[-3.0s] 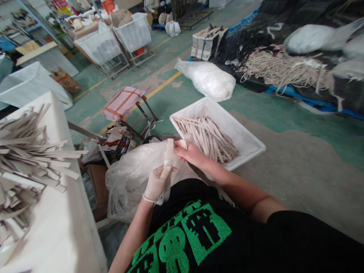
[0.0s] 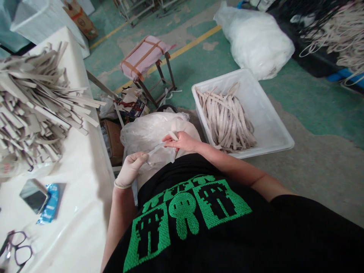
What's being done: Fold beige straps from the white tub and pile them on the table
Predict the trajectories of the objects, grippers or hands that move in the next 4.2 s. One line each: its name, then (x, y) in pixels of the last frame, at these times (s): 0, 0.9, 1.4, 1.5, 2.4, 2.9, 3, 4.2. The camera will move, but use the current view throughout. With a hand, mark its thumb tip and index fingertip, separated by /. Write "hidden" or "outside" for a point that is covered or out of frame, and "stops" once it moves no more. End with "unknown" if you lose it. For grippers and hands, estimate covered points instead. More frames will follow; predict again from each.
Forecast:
beige strap: (174, 136) (172, 135) (171, 135) (171, 136) (172, 144) (173, 143) (174, 142) (171, 141)
beige strap: (174, 136) (173, 133) (174, 130) (173, 130) (180, 134) (181, 133) (181, 132) (184, 129)
clear plastic sleeve: (156, 149) (164, 149) (166, 145) (165, 145) (163, 141) (162, 139) (163, 140) (162, 136)
left hand: (148, 155)/(145, 164) (161, 148)/(166, 147) (174, 150)/(175, 151) (174, 151)/(174, 150) (160, 135)/(160, 139) (164, 137)/(164, 139) (168, 139)/(167, 138) (169, 140)/(174, 138)
right hand: (165, 147)/(162, 143) (161, 143)/(161, 144) (163, 143)/(165, 145) (163, 143)/(164, 146) (163, 151)/(165, 158) (162, 150)/(165, 156) (163, 149)/(165, 156) (172, 143)/(171, 147)

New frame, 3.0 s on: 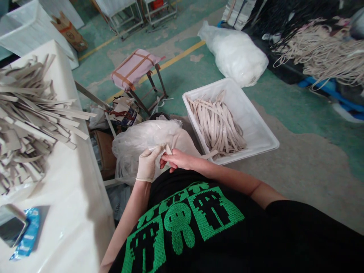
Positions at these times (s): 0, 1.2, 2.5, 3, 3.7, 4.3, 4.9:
beige strap: (168, 150) (165, 150) (171, 152) (178, 138) (177, 138) (183, 151) (191, 156)
beige strap: (175, 140) (178, 137) (183, 141) (192, 130) (191, 130) (194, 147) (211, 141)
clear plastic sleeve: (157, 149) (156, 145) (150, 140) (159, 116) (167, 120) (178, 131) (190, 123)
left hand: (162, 148)/(161, 147) (163, 149)/(168, 146) (154, 140)/(158, 141) (174, 129)/(176, 129) (174, 130)/(178, 129) (175, 127)/(181, 131) (187, 124)/(193, 128)
right hand: (158, 158)/(160, 165) (166, 152)/(165, 155) (176, 155)/(178, 163) (181, 141)/(180, 150) (179, 141)/(178, 151) (185, 159)/(184, 167) (201, 144)/(195, 150)

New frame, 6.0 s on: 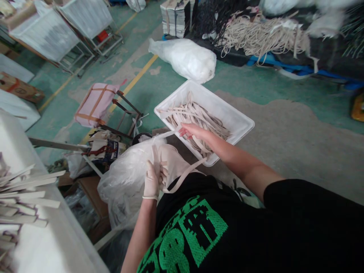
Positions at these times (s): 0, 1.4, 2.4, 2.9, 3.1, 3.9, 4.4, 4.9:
beige strap: (175, 187) (177, 152) (175, 160) (182, 181) (182, 189) (185, 192) (172, 165) (169, 157)
beige strap: (193, 143) (196, 145) (186, 155) (187, 146) (183, 151) (176, 70) (186, 159) (173, 148)
clear plastic sleeve: (159, 140) (148, 145) (164, 150) (161, 144) (171, 148) (172, 152) (164, 154) hidden
left hand: (149, 161)/(167, 165) (155, 143)/(157, 143) (163, 150)/(176, 150) (163, 150)/(169, 154) (173, 161)/(182, 166) (178, 166)/(185, 174) (159, 148)/(165, 152) unknown
right hand: (180, 123)/(180, 132) (193, 156)/(198, 162) (181, 167)/(183, 176) (184, 148)/(177, 157) (178, 133)/(168, 139) (166, 113)/(170, 120) (181, 178)/(178, 171) (172, 160)/(174, 160)

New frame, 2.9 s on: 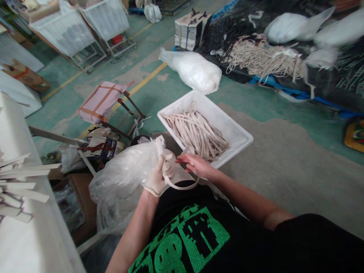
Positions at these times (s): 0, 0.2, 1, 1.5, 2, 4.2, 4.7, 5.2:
beige strap: (177, 187) (177, 196) (179, 200) (169, 170) (167, 161) (163, 164) (160, 168) (167, 169)
beige strap: (187, 152) (182, 158) (185, 80) (184, 166) (173, 153) (171, 155) (175, 160) (177, 152)
clear plastic sleeve: (161, 148) (170, 153) (171, 157) (163, 158) hidden (162, 154) (147, 158) (158, 156)
left hand: (163, 154)/(168, 159) (172, 166)/(179, 173) (176, 172)/(182, 181) (159, 151)/(164, 156) unknown
right hand: (183, 154)/(175, 162) (179, 139)/(168, 144) (170, 118)/(173, 125) (177, 185)/(175, 177) (170, 165)/(172, 165) (166, 169)/(170, 174) (170, 173)/(171, 177) (170, 161)/(166, 164)

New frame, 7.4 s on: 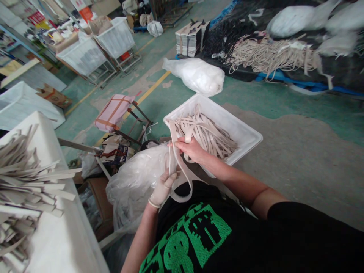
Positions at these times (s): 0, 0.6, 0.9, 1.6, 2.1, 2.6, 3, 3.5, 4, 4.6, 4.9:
beige strap: (183, 197) (188, 192) (183, 161) hidden hidden hidden hidden hidden hidden hidden hidden
beige strap: (188, 135) (183, 143) (201, 131) (231, 109) (207, 154) (177, 157) (160, 174) (155, 165) (151, 156) (147, 154) (156, 168)
clear plastic sleeve: (183, 197) (188, 192) (183, 161) hidden hidden hidden hidden hidden hidden hidden hidden
clear plastic sleeve: hidden hidden hidden hidden hidden (138, 199) (145, 201) (157, 188) (161, 184) (162, 184) (149, 182)
left hand: (177, 172)/(178, 169) (184, 163)/(185, 166) unknown
right hand: (173, 143)/(169, 146) (171, 156)/(169, 154) (182, 137)/(180, 140) (233, 91)/(218, 98) (199, 139)/(197, 146) (172, 169)/(170, 174) (146, 184)/(148, 200) (143, 173)/(145, 178) (143, 171)/(146, 178) (143, 171)/(146, 174) (152, 166)/(154, 171)

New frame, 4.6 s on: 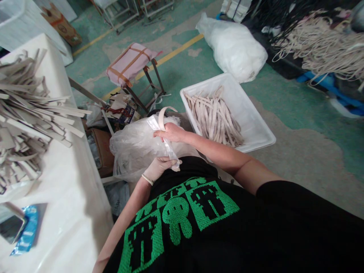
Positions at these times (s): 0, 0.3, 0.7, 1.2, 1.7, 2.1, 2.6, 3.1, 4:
beige strap: (162, 118) (167, 134) (171, 148) (171, 144) (172, 143) (172, 137) (173, 137) (184, 127) (182, 134)
clear plastic sleeve: (169, 149) (157, 145) (141, 134) (161, 134) (157, 134) (156, 134) (164, 133) (174, 100) (179, 124)
left hand: (178, 161)/(179, 162) (154, 141)/(157, 146) (143, 130)/(150, 129) (161, 131)/(163, 134) (156, 132)/(162, 131) (157, 134)/(162, 133) (167, 131)/(171, 133) (180, 117)/(182, 119) (182, 125)/(183, 127)
right hand: (154, 133)/(156, 137) (164, 131)/(164, 136) (191, 162)/(195, 167) (171, 149)/(173, 153) (178, 146)/(182, 152) (177, 142)/(179, 148) (173, 141)/(176, 146) (186, 137)/(185, 144) (181, 138)/(178, 146)

